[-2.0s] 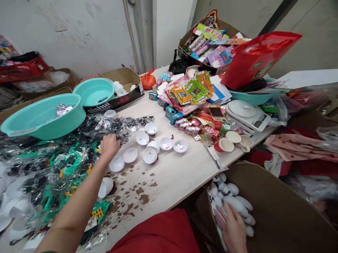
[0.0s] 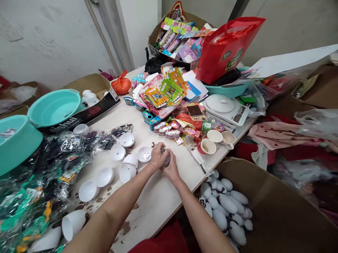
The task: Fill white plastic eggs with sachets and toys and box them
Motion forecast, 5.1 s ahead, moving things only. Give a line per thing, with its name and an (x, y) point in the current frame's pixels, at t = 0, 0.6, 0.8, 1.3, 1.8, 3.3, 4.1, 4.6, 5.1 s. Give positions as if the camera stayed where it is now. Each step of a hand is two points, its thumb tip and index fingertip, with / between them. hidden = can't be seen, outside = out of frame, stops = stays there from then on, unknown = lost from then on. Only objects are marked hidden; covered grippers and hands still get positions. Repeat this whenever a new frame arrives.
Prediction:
white egg bottom half: (166, 160) (153, 191) (137, 222) (132, 215) outside (140, 233) (143, 238) (143, 238) (135, 239)
white egg top with brown claw: (118, 153) (118, 153) (118, 153) (118, 153) (118, 153) (129, 207) (133, 223) (133, 227) (127, 231)
bagged dark toy: (164, 153) (146, 189) (134, 214) (116, 214) hidden (143, 216) hidden hidden hidden
left hand: (166, 148)/(164, 146) (150, 183)/(148, 189) (135, 194)/(138, 196) (118, 217)/(116, 215) (105, 252)/outside (123, 220)/(123, 200) (125, 241)/(129, 213) outside/(128, 218) (113, 239)/(123, 214)
right hand: (160, 166)/(170, 150) (142, 205)/(143, 176) (132, 228)/(129, 195) (113, 239)/(117, 199) (120, 240)/(124, 216) (134, 231)/(142, 210) outside/(140, 213) outside/(134, 215) outside/(131, 212)

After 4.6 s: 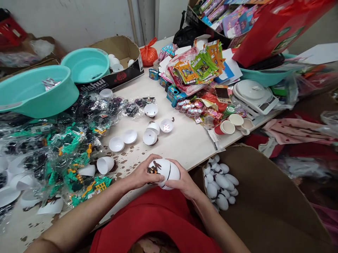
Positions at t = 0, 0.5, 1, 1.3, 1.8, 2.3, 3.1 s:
white egg bottom half: (173, 174) (167, 174) (166, 168) (164, 179) (162, 171) (172, 169) (226, 186)
white egg top with brown claw: (160, 171) (154, 172) (155, 168) (153, 178) (154, 164) (165, 159) (223, 179)
bagged dark toy: (132, 110) (132, 110) (132, 110) (132, 110) (132, 110) (132, 110) (125, 105)
left hand: (163, 179)/(162, 161) (157, 167)/(156, 159) (156, 154)/(156, 160) (153, 159)/(156, 167) (156, 153)/(153, 154) (169, 171)/(166, 149) (124, 106)/(120, 105)
right hand: (166, 181)/(165, 161) (159, 181)/(163, 158) (160, 175)/(161, 158) (157, 181)/(161, 170) (162, 158)/(158, 164) (174, 163)/(169, 162) (237, 183)/(231, 180)

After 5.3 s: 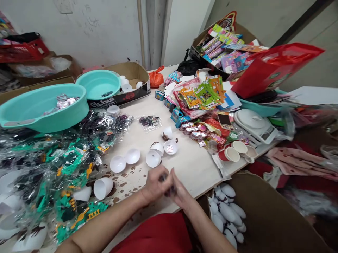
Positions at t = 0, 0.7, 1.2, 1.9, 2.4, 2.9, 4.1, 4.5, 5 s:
white egg bottom half: (171, 147) (183, 162) (185, 181) (193, 179) (202, 186) (196, 199) (195, 200) (195, 197) (192, 195)
white egg top with brown claw: (167, 133) (167, 133) (167, 133) (167, 133) (173, 153) (168, 183) (181, 195) (179, 192) (176, 190)
bagged dark toy: (166, 181) (183, 158) (186, 177) (200, 170) (209, 177) (196, 188) hidden hidden hidden
left hand: (171, 174)/(168, 179) (183, 148)/(179, 149) (197, 175)/(201, 179) (197, 150)/(193, 136) (180, 163)/(179, 147) (178, 194)/(175, 175) (184, 205)/(190, 185) (184, 202)/(189, 182) (182, 200)/(185, 180)
right hand: (176, 167)/(170, 166) (175, 163)/(180, 147) (183, 197)/(177, 169) (196, 180)/(193, 163) (205, 181)/(203, 172) (190, 195)/(193, 181) (188, 214)/(187, 181) (187, 209)/(184, 179) (186, 208)/(181, 178)

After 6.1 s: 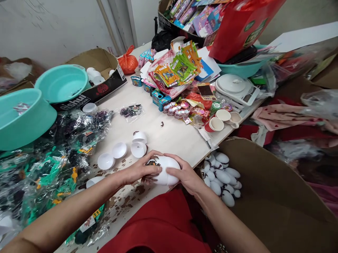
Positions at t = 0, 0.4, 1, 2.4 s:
white egg bottom half: (173, 171) (177, 177) (171, 180) (168, 189)
white egg top with brown claw: (158, 169) (160, 177) (158, 176) (160, 184)
left hand: (161, 169)/(163, 158) (163, 165)/(163, 164) (163, 170)/(161, 163) (169, 201)/(161, 169)
right hand: (166, 170)/(164, 155) (167, 185)/(169, 162) (170, 170)/(162, 170) unknown

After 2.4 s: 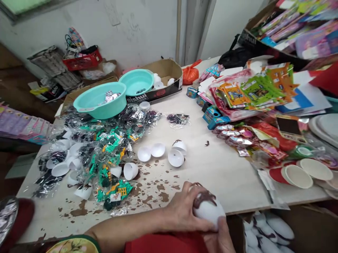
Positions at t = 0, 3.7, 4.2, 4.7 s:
white egg bottom half: (158, 150) (158, 150) (195, 173) (205, 159)

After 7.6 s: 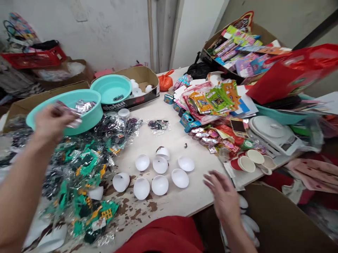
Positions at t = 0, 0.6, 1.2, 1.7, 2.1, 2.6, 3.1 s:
small silver-pink sachets: hidden (157, 186) (164, 191) (164, 192) (182, 187) (189, 167) (185, 164)
right hand: (211, 176)/(211, 172) (158, 180)/(154, 181) (160, 185)/(162, 184) (157, 190)/(157, 190) (178, 181)/(179, 189) (191, 160)/(189, 167) (199, 179)/(198, 178)

